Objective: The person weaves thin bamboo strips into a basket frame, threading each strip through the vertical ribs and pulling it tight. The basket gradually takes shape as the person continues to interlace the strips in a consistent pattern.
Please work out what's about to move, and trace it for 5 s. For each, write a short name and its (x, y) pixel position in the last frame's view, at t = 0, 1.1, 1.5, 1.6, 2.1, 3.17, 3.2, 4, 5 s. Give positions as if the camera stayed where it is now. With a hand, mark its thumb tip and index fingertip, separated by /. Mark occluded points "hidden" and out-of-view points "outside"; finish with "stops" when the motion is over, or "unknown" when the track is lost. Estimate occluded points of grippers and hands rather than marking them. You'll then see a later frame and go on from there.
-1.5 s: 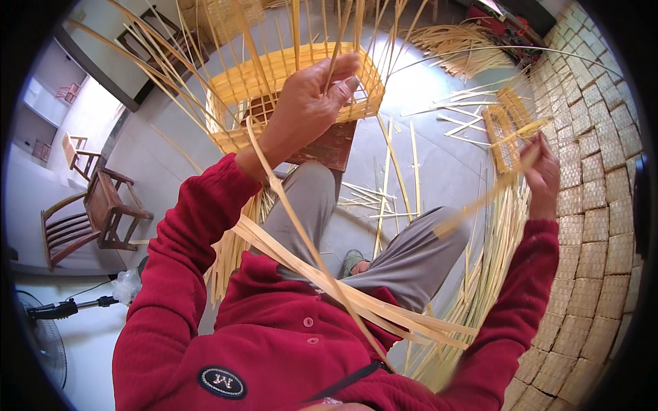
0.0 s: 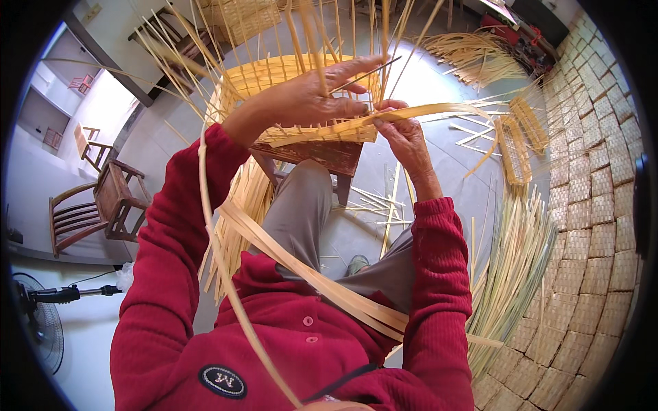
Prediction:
partly woven bamboo basket: (293, 98) (262, 92) (263, 103) (271, 100) (278, 102) (317, 108) (316, 109) (297, 95) (317, 103)
long yellow bamboo strip: (416, 111) (378, 79) (363, 86) (381, 94) (373, 112) (351, 134) (351, 134) (353, 127) (421, 134)
left hand: (368, 111)/(384, 71) (312, 133)/(330, 114) (270, 96)/(275, 76) (256, 103)/(253, 79) (260, 117)/(263, 109) (269, 119)/(266, 117) (269, 119)/(266, 117) (341, 123)/(344, 111) (333, 140)/(336, 133)
right hand: (377, 120)/(372, 116) (469, 115)/(456, 107) (435, 113)/(424, 103) (437, 116)/(426, 106) (431, 122)/(420, 116) (362, 137)/(363, 131) (361, 135)/(363, 132) (364, 128)/(363, 129) (351, 139)/(354, 138)

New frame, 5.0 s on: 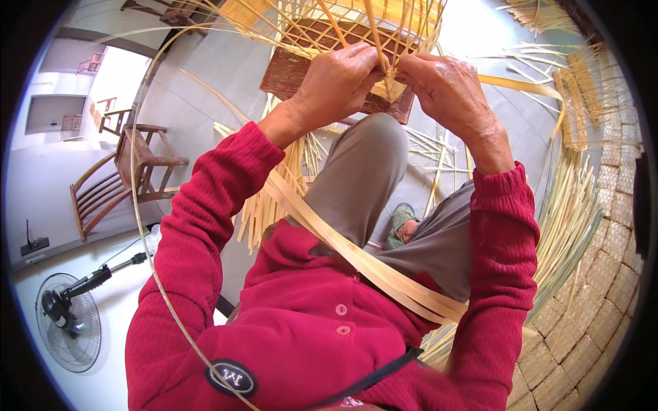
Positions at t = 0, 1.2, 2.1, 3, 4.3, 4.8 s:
partly woven bamboo basket: (355, 26) (371, 38) outside outside (361, 7) (371, 34)
long yellow bamboo strip: (504, 82) (472, 27) (457, 85) (467, 148) (435, 22) (417, 55)
left hand: (381, 75)/(385, 66) (357, 67)/(368, 47) (352, 64)/(346, 60) (356, 64)/(350, 61) (358, 50)/(348, 54) (312, 49)/(311, 41)
right hand: (407, 75)/(411, 73) (377, 62)/(400, 56) (450, 32)/(436, 29) (447, 23)/(438, 31) (472, 29)/(488, 14) (438, 56)/(448, 61)

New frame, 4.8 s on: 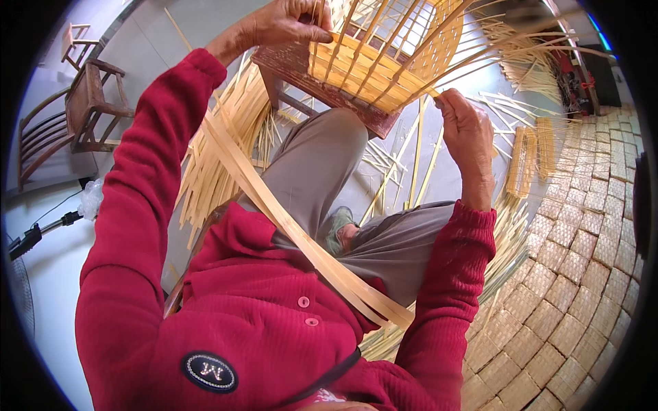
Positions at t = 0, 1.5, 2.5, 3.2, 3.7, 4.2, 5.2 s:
partly woven bamboo basket: (389, 51) (383, 52) (404, 26) (419, 23) (419, 29) (425, 35) (389, 39)
long yellow bamboo strip: (422, 87) (479, 117) (460, 83) (451, 144) (439, 183) (469, 130) (422, 66)
left hand: (323, 41)/(325, 33) (363, 97)/(374, 91) (335, 60)/(331, 57) (379, 71)/(374, 65) (377, 70)/(372, 65) (379, 70)/(375, 66) (285, 40)/(280, 40)
right hand: (440, 96)/(445, 102) (386, 94)/(407, 94) (395, 73)/(399, 64) (450, 69)/(436, 52) (458, 77)/(456, 61) (485, 122)/(478, 112) (470, 89)/(471, 80)

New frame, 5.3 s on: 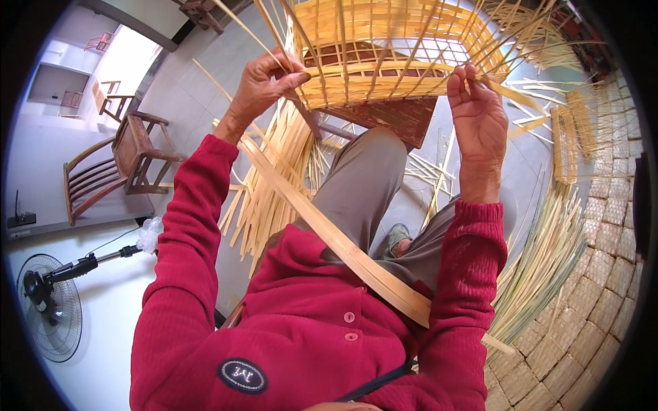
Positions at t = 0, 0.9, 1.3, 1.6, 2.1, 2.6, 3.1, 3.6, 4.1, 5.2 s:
partly woven bamboo basket: (396, 53) (357, 47) (361, 38) (376, 33) (384, 36) (386, 37) (367, 54) (362, 41) (350, 42) (357, 48)
long yellow bamboo strip: (432, 68) (485, 113) (471, 106) (481, 121) (493, 80) (450, 63) (417, 101) (474, 139) (470, 163) (454, 102)
left hand: (304, 76)/(299, 75) (292, 123)/(292, 110) (382, 90)/(390, 74) (387, 89)/(385, 79) (392, 70)/(388, 66) (380, 72)/(387, 53) (370, 101)/(375, 84) (403, 92)/(399, 85) (400, 97)/(394, 87) (399, 78)/(408, 68)
right hand: (481, 83)/(482, 73) (445, 89)/(437, 86) (444, 101)/(445, 90) (422, 77)/(414, 54) (412, 76)/(407, 74) (423, 86)/(421, 80) (445, 100)/(439, 102) (482, 103)/(469, 95) (421, 90)/(423, 99) (496, 112)/(488, 101)

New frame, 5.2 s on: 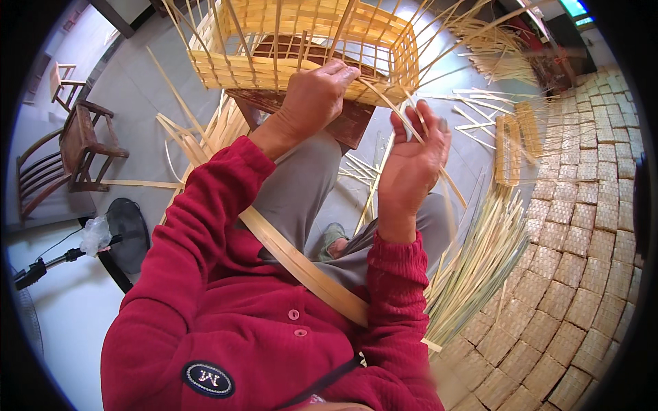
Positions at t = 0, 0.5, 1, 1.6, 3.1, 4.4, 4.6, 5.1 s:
partly woven bamboo basket: (306, 49) (321, 58) (333, 69) (316, 70) (315, 79) (285, 25) (286, 28) (291, 33)
long yellow bamboo strip: (396, 108) (404, 110) (455, 179) (460, 173) (414, 77) (401, 247) (402, 230) (412, 90)
left hand: (343, 81)/(354, 73) (303, 72)/(319, 61) (318, 88)/(321, 73) (339, 107)/(342, 93) (307, 123)/(314, 108) (297, 102)/(294, 93) (297, 103)/(294, 94) (291, 99)/(290, 88)
right hand: (437, 119)/(431, 109) (401, 111)/(408, 96) (376, 119)/(369, 108) (368, 119)/(362, 112) (318, 113)/(339, 109) (301, 103)/(305, 100) (336, 80)/(330, 61) (383, 69)/(376, 48)

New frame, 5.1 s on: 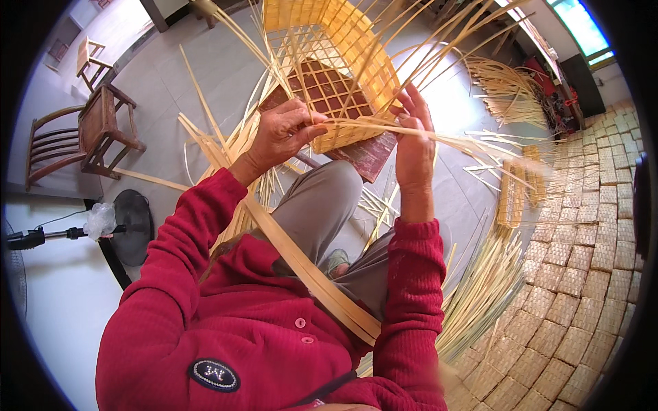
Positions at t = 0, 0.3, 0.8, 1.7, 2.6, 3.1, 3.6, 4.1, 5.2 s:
partly woven bamboo basket: (331, 67) (333, 78) (338, 78) (311, 91) (354, 94) (358, 81) (361, 86) (359, 87) (345, 89)
long yellow bamboo strip: (432, 136) (441, 119) (458, 111) (414, 133) (410, 155) (434, 171) (436, 167) (435, 179) (429, 97)
left hand: (322, 129)/(323, 118) (321, 127)/(320, 119) (322, 128)/(321, 119) (261, 116)/(261, 112) (291, 72)/(295, 59) (324, 136)/(324, 113) (362, 130)/(364, 121) (348, 131)/(347, 125) (331, 145)/(339, 134)
right hand: (408, 114)/(404, 93) (438, 115)/(426, 112) (451, 129)/(430, 127) (386, 124)/(381, 118) (385, 142)/(380, 137) (393, 141)/(384, 138) (382, 137)/(379, 130) (356, 144)/(366, 150) (342, 135)/(355, 139)

